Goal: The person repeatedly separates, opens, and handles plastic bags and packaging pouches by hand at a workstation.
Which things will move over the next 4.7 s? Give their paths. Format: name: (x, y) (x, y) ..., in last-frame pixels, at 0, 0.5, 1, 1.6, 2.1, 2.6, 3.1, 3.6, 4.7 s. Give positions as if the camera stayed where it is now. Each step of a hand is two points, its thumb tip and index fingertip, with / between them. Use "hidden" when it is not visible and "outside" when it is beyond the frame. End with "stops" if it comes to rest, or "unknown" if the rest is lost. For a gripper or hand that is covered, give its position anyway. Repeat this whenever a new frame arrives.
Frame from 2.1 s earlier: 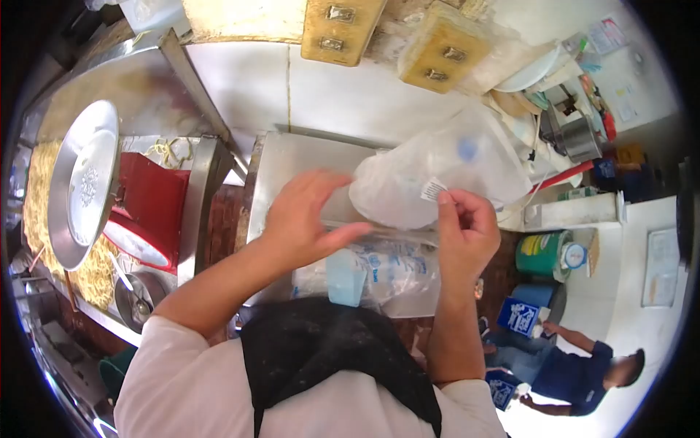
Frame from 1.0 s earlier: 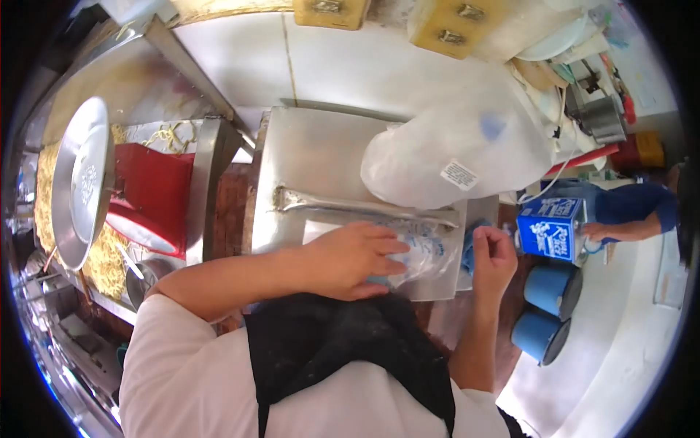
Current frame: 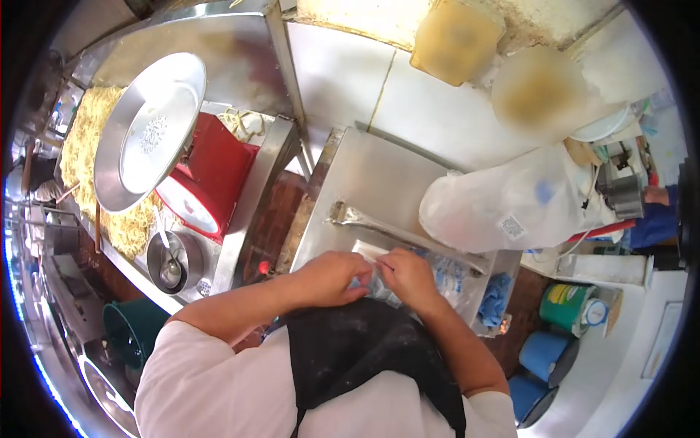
translucent plastic bag: hidden hidden (367, 257) (362, 274) (373, 278) (379, 265) (402, 269) (476, 251) (428, 253)
left hand: (365, 293)/(362, 285) (352, 299)/(348, 294) (356, 271)/(354, 252) (354, 278)/(360, 263) (363, 283)/(375, 269) (381, 290)/(375, 270) (362, 265)/(358, 261) (353, 239)/(431, 229) (338, 238)/(442, 225)
right hand: (379, 268)/(381, 264) (380, 270)/(384, 264) (377, 265)/(382, 261) (374, 279)/(375, 270) (380, 275)/(380, 269) (386, 273)/(389, 270) (449, 227)/(440, 224) (389, 280)/(423, 219) (389, 276)/(410, 223)

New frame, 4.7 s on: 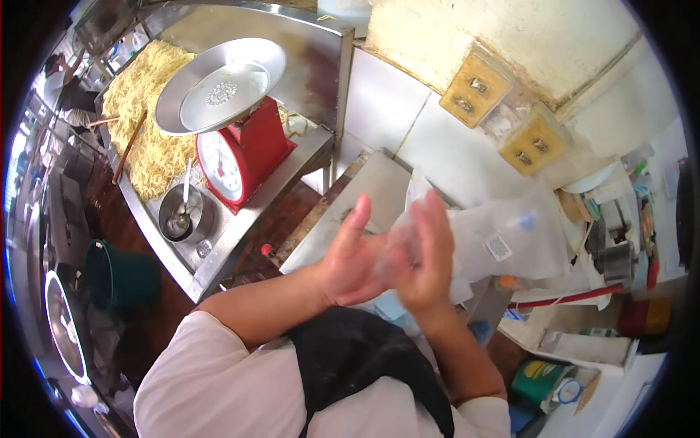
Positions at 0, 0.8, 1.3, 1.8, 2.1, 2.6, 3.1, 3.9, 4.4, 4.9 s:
translucent plastic bag: (421, 235) (406, 277) (412, 265) (463, 302) (482, 319) (469, 299) (461, 300) (481, 237) stops
translucent plastic bag: hidden hidden hidden hidden hidden hidden hidden (458, 309) (481, 364) (440, 355)
left hand: (358, 192)/(437, 222) (385, 216)/(394, 223) (403, 180)/(399, 186) (437, 269)/(462, 255) (457, 268)/(458, 280) (441, 216)/(447, 237) (439, 198)/(441, 221) (440, 216)/(441, 220) (367, 219)/(367, 220) (390, 309)/(386, 297)
right hand: (385, 251)/(412, 210) (447, 267)/(450, 280) (397, 318)/(403, 310) (516, 282)/(499, 275) (546, 297)/(528, 308) (528, 277)/(513, 271) (497, 324)/(471, 320) (472, 239)/(474, 235) (492, 313)/(485, 313) (413, 324)/(415, 302)

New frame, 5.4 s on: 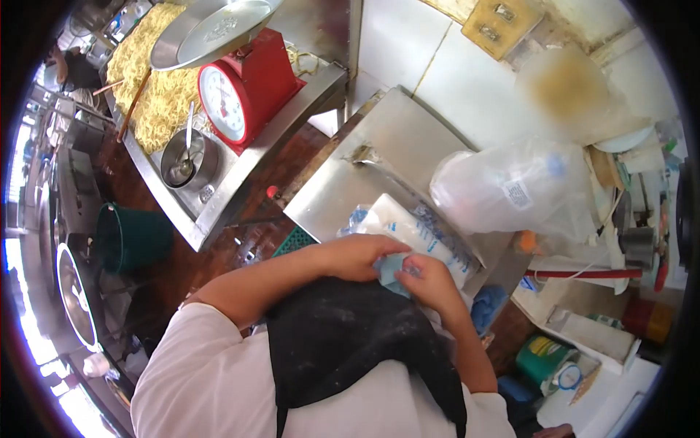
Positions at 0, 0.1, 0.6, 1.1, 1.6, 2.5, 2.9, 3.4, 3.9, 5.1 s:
light blue label backing strip: (393, 273) (395, 272) (372, 258) (314, 210) (309, 239) (243, 227) (229, 302) (209, 256) (228, 255) (274, 241)
translucent plastic bag: (434, 322) (441, 332) (438, 329) (390, 318) (410, 324) (363, 305) (328, 308) (291, 300) (308, 291) (349, 284)
left hand: (380, 274)/(410, 248) (378, 274)/(409, 244) (366, 240)/(388, 216) (315, 178)/(336, 180) (318, 241)/(341, 208) (229, 216)/(248, 188) (216, 264)/(229, 203) (230, 233)/(234, 228) (234, 213)/(246, 217) (274, 210)/(279, 213)
right hand: (398, 277)/(403, 268) (403, 267)/(404, 265) (400, 226)/(388, 238) (347, 251)/(356, 240) (346, 218)/(345, 224) (308, 247)/(313, 240) (276, 270)/(276, 268) (235, 240)/(226, 225) (250, 235)/(239, 218) (298, 228)/(295, 217)

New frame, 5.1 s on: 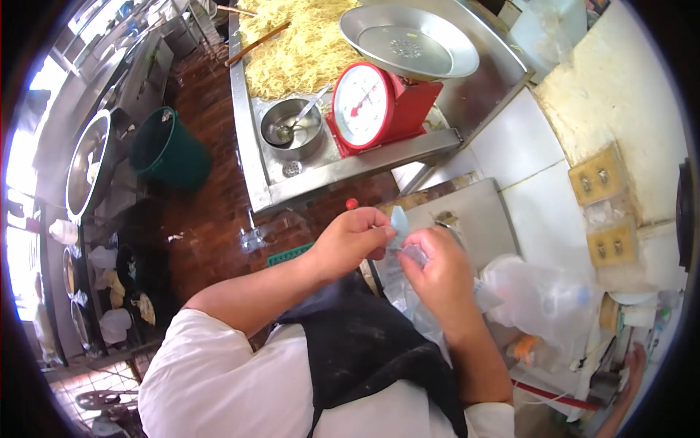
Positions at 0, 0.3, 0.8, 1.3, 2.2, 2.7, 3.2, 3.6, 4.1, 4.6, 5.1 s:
light blue label backing strip: (395, 257) (391, 257) (391, 254) (393, 258) (392, 264) (412, 280) (407, 276) (368, 255) (436, 245) (492, 234) (557, 295)
translucent plastic bag: (541, 301) (541, 301) (541, 301) (541, 301) (541, 301) (541, 301) (541, 301) (541, 301) (541, 301) (562, 302) (560, 311)
translucent plastic bag: (427, 318) (422, 316) (421, 315) (417, 323) (505, 353) (508, 362) (511, 367) (518, 379) (503, 378) (505, 370) (484, 373)
small white printed sticker: hidden hidden (391, 238) (463, 263) (550, 293) (558, 304) (557, 316) (557, 326) (551, 320) (554, 314) (554, 312)
left hand: (393, 230)/(391, 235) (387, 231)/(386, 235) (384, 220)/(384, 224) (385, 212)/(389, 215) (377, 221)/(384, 223) (383, 223)/(388, 224) (382, 222)/(386, 225) (362, 201)/(373, 196) (496, 299)/(504, 269) (543, 309)/(571, 263) (542, 313)/(573, 284)
right hand: (407, 256)/(413, 247) (402, 257)/(406, 250) (404, 256)/(404, 247) (418, 289)/(426, 283) (550, 311)/(557, 312) (555, 315)/(560, 322) (556, 321)/(560, 328) (563, 341)/(563, 342) (549, 330)/(551, 334) (544, 323)/(546, 322) (526, 330)/(524, 325)

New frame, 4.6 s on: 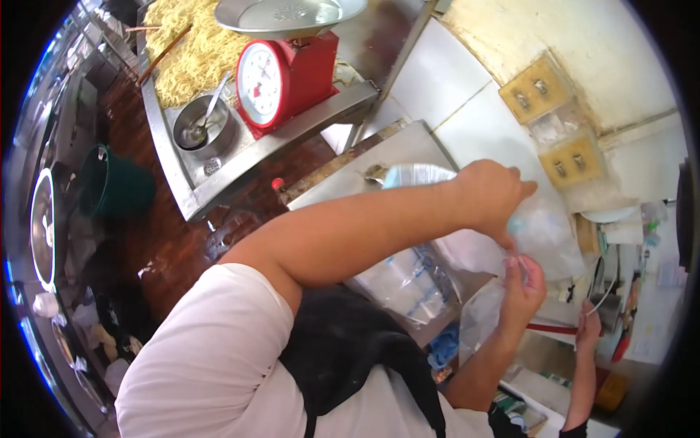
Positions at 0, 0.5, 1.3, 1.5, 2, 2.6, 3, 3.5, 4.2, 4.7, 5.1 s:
light blue label backing strip: (421, 175) (518, 227) (486, 212) (424, 218) (353, 290) (357, 269) (355, 265) (362, 281) (355, 277) (376, 264) (416, 260)
translucent plastic bag: (525, 233) (522, 243) (503, 232) (506, 237) stops
translucent plastic bag: (481, 320) (460, 326) (477, 315) (504, 332) (414, 270) (437, 271) (438, 264) (445, 268) (436, 261) (458, 289) (471, 310)
left hand: (504, 246)/(525, 188) (505, 250)/(534, 211) (483, 236)/(504, 187) (450, 227)/(459, 186) (400, 253)/(402, 283) (394, 229)/(396, 260) (388, 230)/(397, 246) (398, 208)/(411, 265) (387, 251)/(397, 254) (409, 229)/(406, 241) (455, 254)/(477, 234)
right hand: (511, 260)/(514, 258) (495, 271)/(491, 265) (508, 261)/(550, 247) (555, 300)/(579, 287) (418, 262)/(447, 209) (376, 258)/(428, 205) (388, 249)/(432, 210) (378, 244)/(427, 209) (404, 240)/(406, 222) (483, 311)/(494, 289) (419, 346)/(407, 343)

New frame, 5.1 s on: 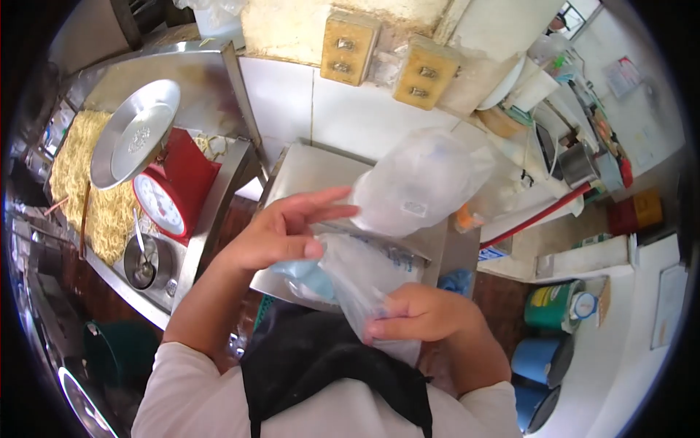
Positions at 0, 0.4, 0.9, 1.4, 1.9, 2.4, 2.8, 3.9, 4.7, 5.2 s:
light blue label backing strip: (304, 276) (339, 254) (352, 227) (343, 227) (346, 240) (332, 233) (336, 246) (344, 247) (351, 243) (353, 248)
translucent plastic bag: (366, 290) (470, 234) (422, 179) (405, 191) (415, 183) stops
left hand: (328, 253)/(352, 217) (372, 180)/(376, 196) (360, 182)/(364, 189) (335, 174)/(346, 189) (314, 175)/(335, 198) (314, 207)/(339, 216) (336, 217)/(339, 232) (350, 228)/(346, 247) (347, 219)/(352, 231) (353, 233)/(360, 234)
right hand: (372, 334)/(368, 335) (512, 169)/(497, 155) (418, 197)/(422, 182) (422, 215)/(423, 208) (349, 262)/(357, 240) (347, 256)/(347, 251) (346, 253)/(351, 235) (353, 242)/(359, 230) (359, 240)/(359, 228) (359, 245)/(365, 237)

